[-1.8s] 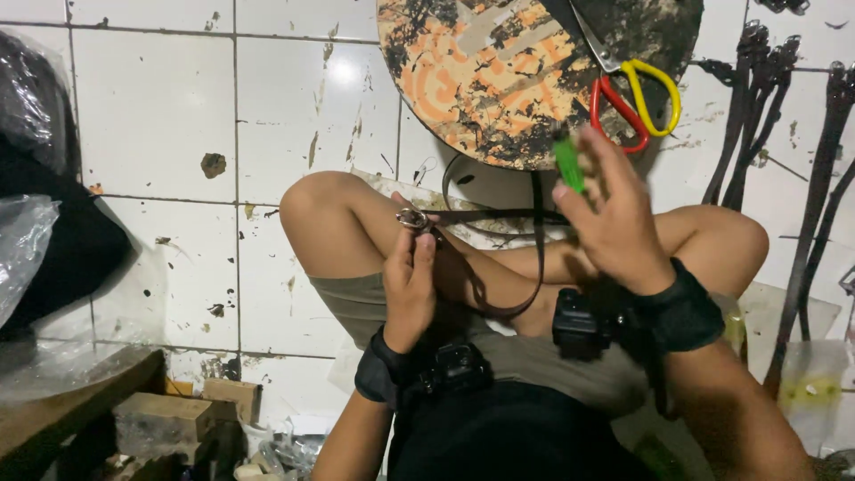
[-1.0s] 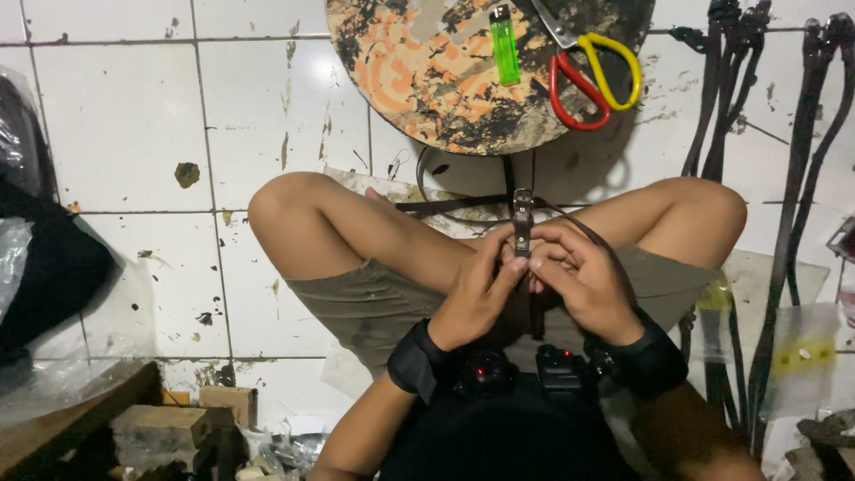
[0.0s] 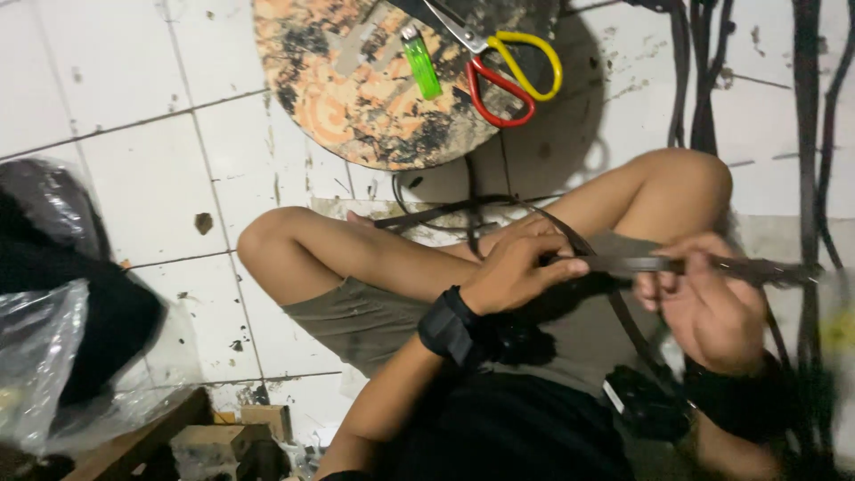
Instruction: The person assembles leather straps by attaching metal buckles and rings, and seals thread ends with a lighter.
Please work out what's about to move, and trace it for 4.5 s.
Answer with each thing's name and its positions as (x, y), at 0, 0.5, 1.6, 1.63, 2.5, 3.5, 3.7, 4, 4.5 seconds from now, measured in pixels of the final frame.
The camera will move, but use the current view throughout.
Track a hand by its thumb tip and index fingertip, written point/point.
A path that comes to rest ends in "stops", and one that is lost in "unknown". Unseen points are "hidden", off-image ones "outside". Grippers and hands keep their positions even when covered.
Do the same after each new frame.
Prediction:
brown leather strap with buckle: (615, 265) (632, 234) (580, 236) (574, 238) (562, 231) (563, 232) (561, 232) (559, 231) (509, 224)
left hand: (579, 265)/(564, 261) (530, 224)/(513, 225) (484, 247)/(474, 244) (487, 247)/(475, 245) (428, 227)/(454, 220) (459, 250)/(459, 236) (458, 251)/(459, 236) (462, 260)/(470, 234) (354, 244)/(364, 247)
right hand: (709, 255)/(684, 261) outside/(800, 280) (679, 222)/(636, 215) (651, 222)/(608, 210) (530, 245)/(520, 233) (523, 239)/(517, 227) (518, 245)/(511, 233) (507, 251)/(501, 237) (583, 218)/(568, 223)

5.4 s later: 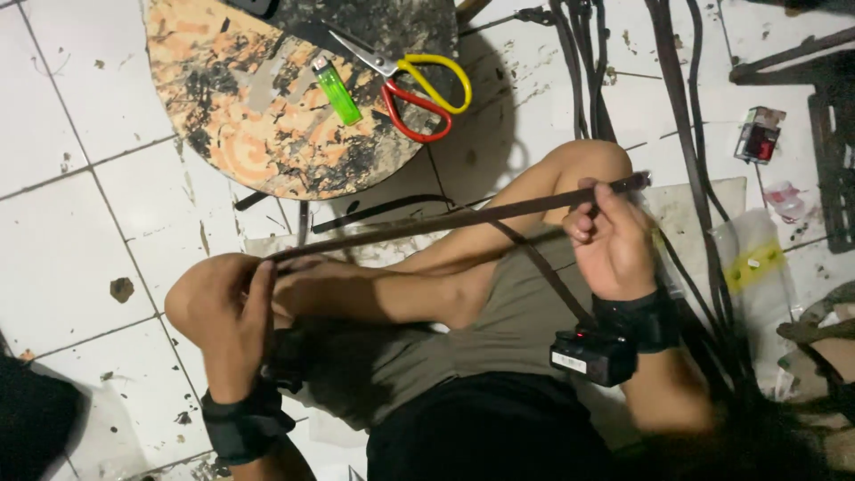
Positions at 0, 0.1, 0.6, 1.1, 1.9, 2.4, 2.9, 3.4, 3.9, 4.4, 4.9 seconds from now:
brown leather strap with buckle: (427, 226) (401, 214) (456, 247) (445, 240) (451, 248) (412, 125) hidden hidden hidden hidden hidden
brown leather strap with buckle: (545, 271) (545, 271) (545, 271) (545, 271) (545, 271) (545, 271) (545, 271) (545, 271) (594, 279) (525, 234) (408, 230)
left hand: (281, 262)/(277, 262) (300, 256)/(284, 236) (439, 258)/(437, 255) (432, 255)/(425, 243) (453, 259)/(449, 242) (7, 182)/(21, 211) unknown
right hand: (604, 189)/(582, 186) (576, 196)/(556, 194) (532, 217)/(520, 207) (516, 234)/(500, 223) (499, 247)/(496, 234) (811, 72)/(802, 80) outside (645, 289)/(637, 285) (626, 288)/(610, 280) (612, 289)/(608, 282) (479, 276)/(478, 261)

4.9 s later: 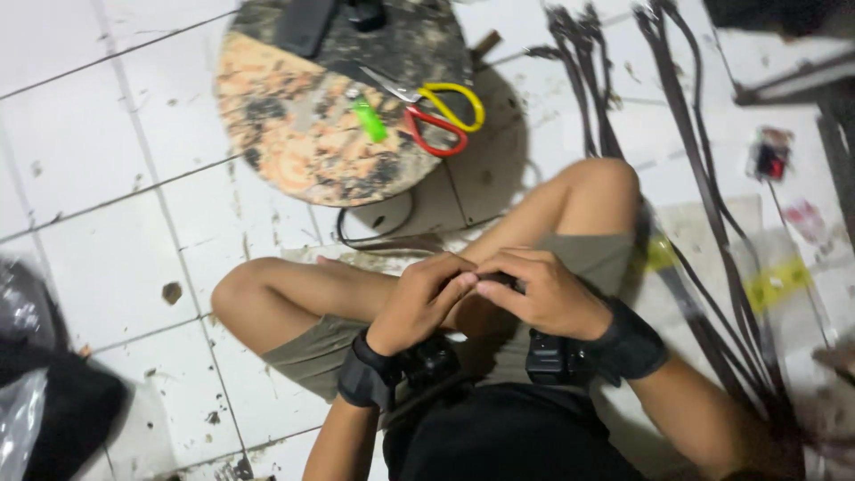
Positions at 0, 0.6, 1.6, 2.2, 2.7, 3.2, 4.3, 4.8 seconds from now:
brown leather strap with buckle: (414, 249) (406, 273) (362, 266) (393, 295) (404, 275) (442, 270) (423, 305) (413, 282)
left hand: (469, 281)/(473, 274) (363, 277)/(362, 270) (397, 285)/(419, 285) (306, 279)/(331, 274) (292, 273)/(314, 264) (402, 277)/(410, 271) (349, 298)/(372, 296) (307, 292)/(320, 279)
right hand: (485, 295)/(485, 280) (468, 278)/(460, 249) (474, 321)/(476, 295) (565, 328)/(561, 308) (633, 286)/(635, 269) (557, 253)/(550, 225) (428, 277)/(421, 260) (435, 247)/(433, 230)

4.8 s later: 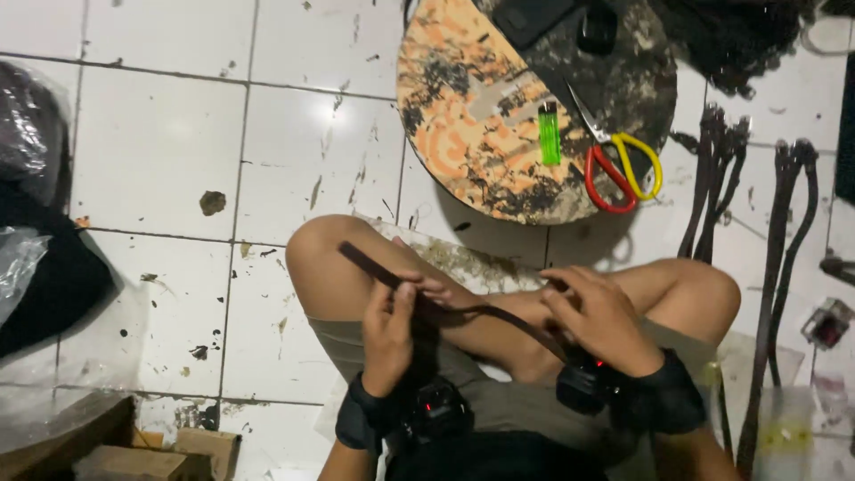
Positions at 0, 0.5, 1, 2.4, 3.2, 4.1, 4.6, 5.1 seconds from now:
brown leather strap with buckle: (501, 314) (497, 338) (508, 342) (467, 320) (487, 201) (484, 239) (604, 313) (590, 305)
left hand: (406, 286)/(419, 277) (324, 260)/(319, 249) (601, 320)/(607, 305) (532, 332)/(528, 312) (599, 321)/(608, 286) (601, 329)/(611, 305) (550, 296)/(548, 279) (523, 295)/(518, 279)
right hand: (547, 292)/(544, 272) (740, 403)/(730, 382) (686, 443)/(689, 440) (578, 379)/(567, 312) (599, 334)/(595, 305) (607, 343)/(621, 332) (773, 367)/(791, 349) (678, 323)/(681, 313)

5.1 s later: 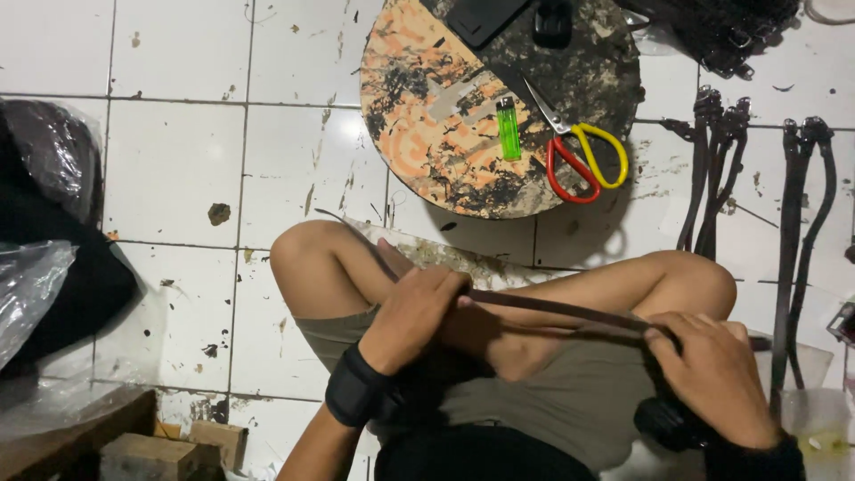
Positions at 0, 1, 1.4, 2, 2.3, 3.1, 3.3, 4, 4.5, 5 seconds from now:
green lighter: (509, 128) (509, 128) (520, 130) (516, 208) (509, 290) (523, 315) (521, 316) (513, 315) stops
brown leather strap with buckle: (574, 311) (647, 315) (635, 206) stops
small leather keeper loop: hidden (237, 252) (415, 260) (418, 264) (454, 273) (490, 293) stops
left hand: (474, 306)/(470, 290) (248, 255)/(249, 242) (400, 267)/(411, 247) (409, 270)/(419, 247) (449, 286)/(448, 274) (485, 300)/(483, 287) (484, 301)/(482, 284) (485, 304)/(486, 291) stops
right hand: (639, 332)/(645, 322) (495, 312)/(488, 295) (496, 179)/(495, 141) (504, 233)/(506, 194) (511, 299)/(498, 287) (528, 296)/(507, 295) (529, 290)/(513, 314) (523, 295)/(506, 301) stops

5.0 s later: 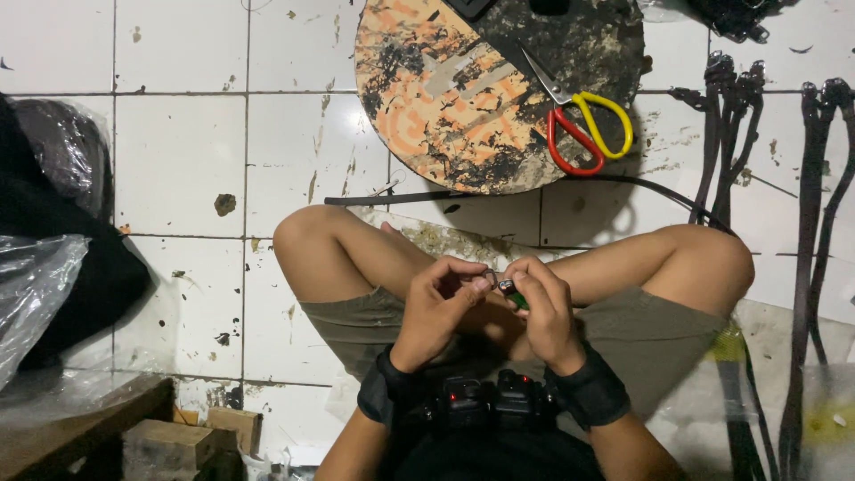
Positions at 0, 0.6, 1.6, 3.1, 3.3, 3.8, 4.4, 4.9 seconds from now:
green lighter: (514, 295) (515, 296) (513, 284) (538, 289) (536, 291) (547, 292) (528, 308) (525, 298)
small leather keeper loop: (489, 278) (491, 281) (483, 281) (499, 285) (497, 287) (504, 291) (512, 298) (507, 294)
left hand: (483, 284)/(483, 273) (484, 287)/(487, 276) (477, 285)/(475, 275) (494, 294)/(492, 268) (489, 292)/(494, 270) (499, 302)/(497, 273) (504, 308)/(503, 283) (501, 306)/(501, 281)
right hand: (521, 276)/(508, 285) (521, 275)/(507, 283) (523, 286)/(505, 275) (516, 289)/(507, 291) (513, 291)/(502, 287) (520, 292)/(512, 292) (535, 283)/(511, 301) (539, 282)/(512, 294)

